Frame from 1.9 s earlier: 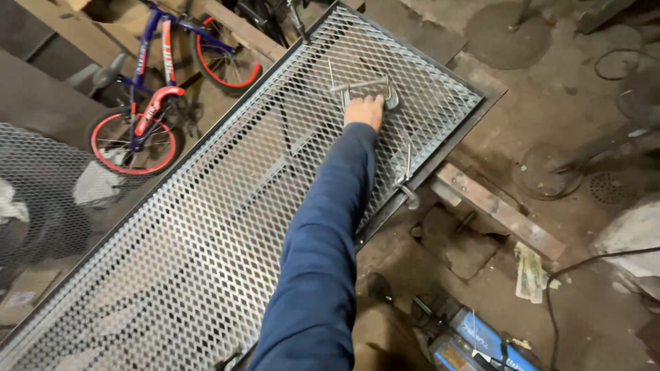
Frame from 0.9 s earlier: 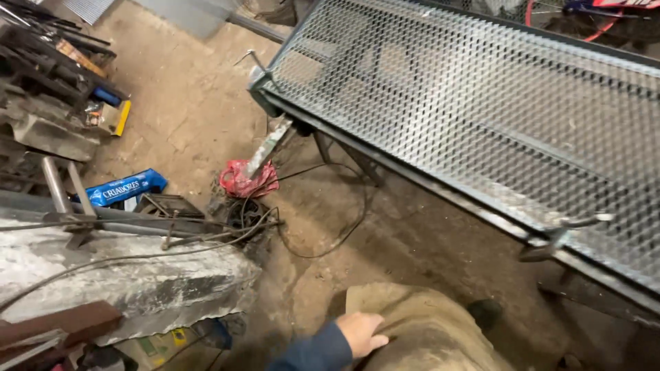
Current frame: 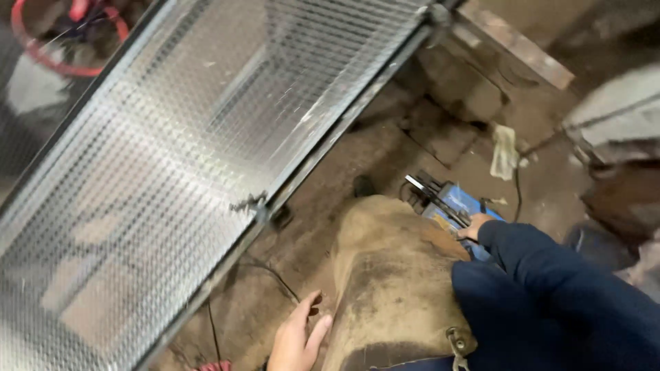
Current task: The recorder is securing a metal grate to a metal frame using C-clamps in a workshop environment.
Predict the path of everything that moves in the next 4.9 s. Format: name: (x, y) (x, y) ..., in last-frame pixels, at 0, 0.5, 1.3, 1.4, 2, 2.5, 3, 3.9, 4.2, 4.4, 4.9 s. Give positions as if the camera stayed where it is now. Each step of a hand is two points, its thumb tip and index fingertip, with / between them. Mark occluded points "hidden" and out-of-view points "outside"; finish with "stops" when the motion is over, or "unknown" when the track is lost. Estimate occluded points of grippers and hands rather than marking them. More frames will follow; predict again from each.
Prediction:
large olive-gray C-clamp: (454, 216) (488, 247) (575, 184) (589, 172) (647, 15) outside outside outside outside outside outside
gray C-clamp with shiny screw: (445, 210) (488, 233) (585, 166) (601, 155) outside outside outside outside outside outside outside
left hand: (326, 319)/(312, 294) (319, 217)/(323, 178) (566, 62)/(548, 47) (570, 58)/(557, 33) (635, 27)/(610, 16) outside outside outside outside outside outside
right hand: (456, 236)/(471, 224) (476, 251)/(482, 259) (572, 182)/(590, 181) (578, 175)/(582, 188) (638, 25)/(637, 33) outside outside outside outside outside outside

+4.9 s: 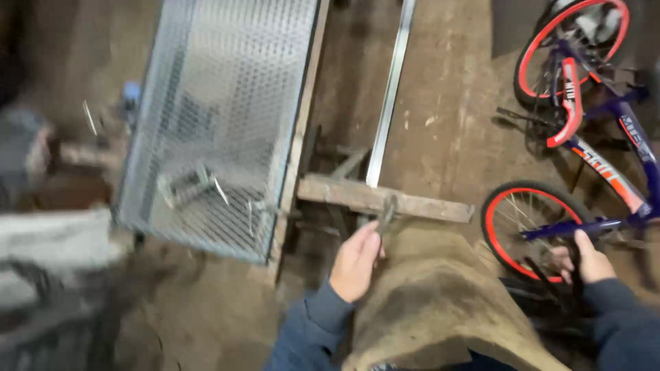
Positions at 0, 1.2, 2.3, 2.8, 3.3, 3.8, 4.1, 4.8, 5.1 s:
large olive-gray C-clamp: (572, 268) (543, 34) outside outside outside outside outside outside outside
gray C-clamp with shiny screw: (385, 218) (245, 121) (262, 118) stops
left hand: (376, 237)/(383, 224) (269, 116)/(254, 112) outside outside outside outside outside outside outside
right hand: (583, 238)/(558, 261) (556, 48)/(528, 46) outside outside outside outside outside outside outside

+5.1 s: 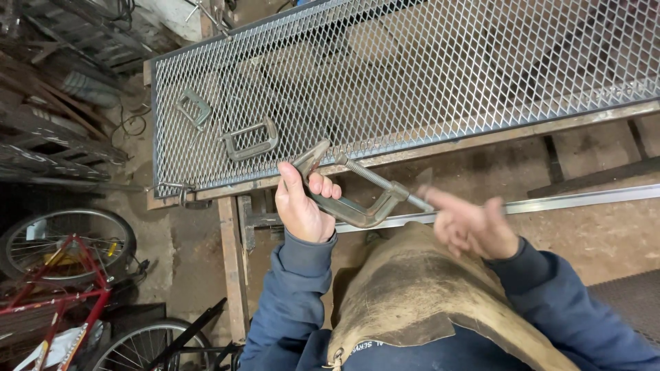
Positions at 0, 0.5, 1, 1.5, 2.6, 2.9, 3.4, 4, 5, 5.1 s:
large olive-gray C-clamp: (349, 190) (346, 188) (343, 187) (337, 187) (310, 175) (310, 174) (328, 171) (420, 196) (386, 196) (386, 196)
left hand: (277, 168)/(310, 160) (275, 167)/(306, 165) (272, 165)/(303, 166) (268, 164)/(297, 162) (250, 146)/(281, 142) (253, 145)/(280, 149) (265, 148)/(295, 141) (381, 178)/(398, 187) (354, 198)/(366, 188) (349, 199)/(363, 188)
right hand: (488, 209)/(416, 209) (486, 210)/(416, 215) (481, 215)/(414, 219) (483, 214)/(412, 221) (474, 216)/(416, 190) (485, 217)/(414, 210) (519, 198)/(443, 180) (462, 211)/(461, 209) (425, 205)/(426, 187) (430, 209)/(420, 185)

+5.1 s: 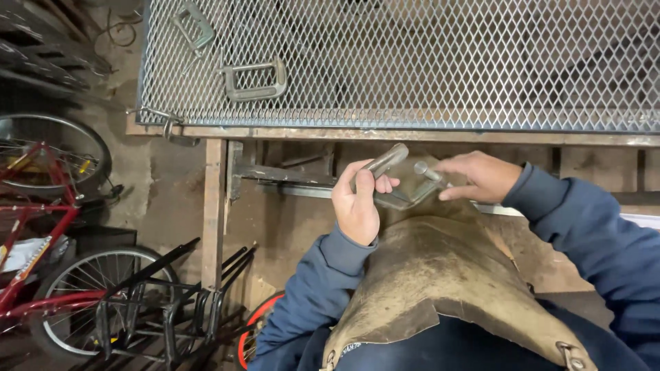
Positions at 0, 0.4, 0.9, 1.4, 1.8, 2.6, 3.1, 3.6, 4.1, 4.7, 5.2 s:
large olive-gray C-clamp: (400, 177) (438, 167) (448, 133) (454, 147) (459, 131) stops
left hand: (364, 174)/(380, 163) (387, 168)/(401, 176) (425, 163)/(442, 173) (430, 156)/(432, 156) (436, 155)/(437, 147) (455, 152)/(457, 146) (450, 152)/(444, 141) (452, 151)/(447, 144) (450, 146)/(448, 141) stops
right hand: (441, 200)/(435, 171) (475, 146)/(489, 127) (453, 75)/(463, 77) (450, 114)/(428, 108) (483, 87)/(468, 63) (485, 84)/(474, 75) (517, 117)/(513, 105) (499, 96)/(473, 70) (513, 112)/(521, 68) (502, 122)/(493, 87) (510, 106)/(517, 64)

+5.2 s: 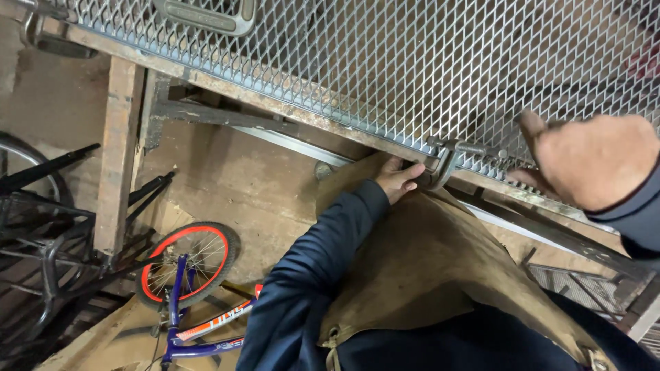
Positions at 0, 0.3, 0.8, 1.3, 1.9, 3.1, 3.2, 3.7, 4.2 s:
left hand: (420, 167)/(420, 155) (420, 168)/(418, 155) (420, 168)/(416, 153) (420, 169)/(418, 153) (419, 175)/(417, 162) (420, 179)/(421, 166) (421, 179)/(422, 169) (419, 178)/(421, 169) (408, 184)/(407, 162)
right hand: (506, 188)/(531, 133) (498, 192)/(467, 150) (515, 163)/(473, 129) (513, 169)/(502, 153) (523, 154)/(471, 137) (440, 126)/(447, 152) (437, 135)/(456, 158) (492, 97)/(486, 120) (463, 149)/(474, 96)

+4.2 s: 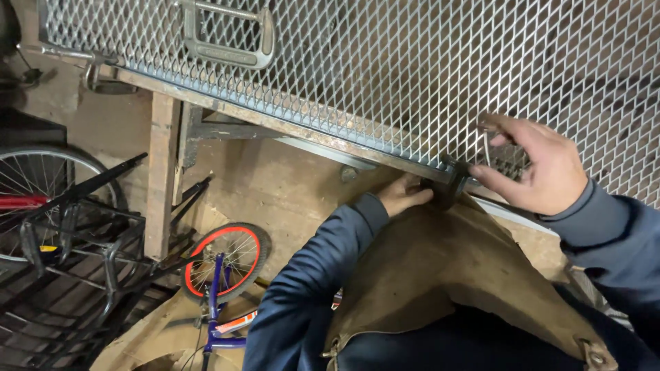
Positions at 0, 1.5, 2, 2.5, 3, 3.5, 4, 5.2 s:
large olive-gray C-clamp: (454, 182) (444, 171) stops
gray C-clamp with shiny screw: (228, 35) outside (313, 267) outside outside outside outside outside
left hand: (430, 195)/(429, 171) (224, 18)/outside (250, 257)/(256, 187) outside/(646, 347) outside outside outside outside
right hand: (478, 172)/(488, 119) (460, 289)/(468, 274) (505, 304)/(510, 291) (602, 364)/(608, 353) outside outside outside outside

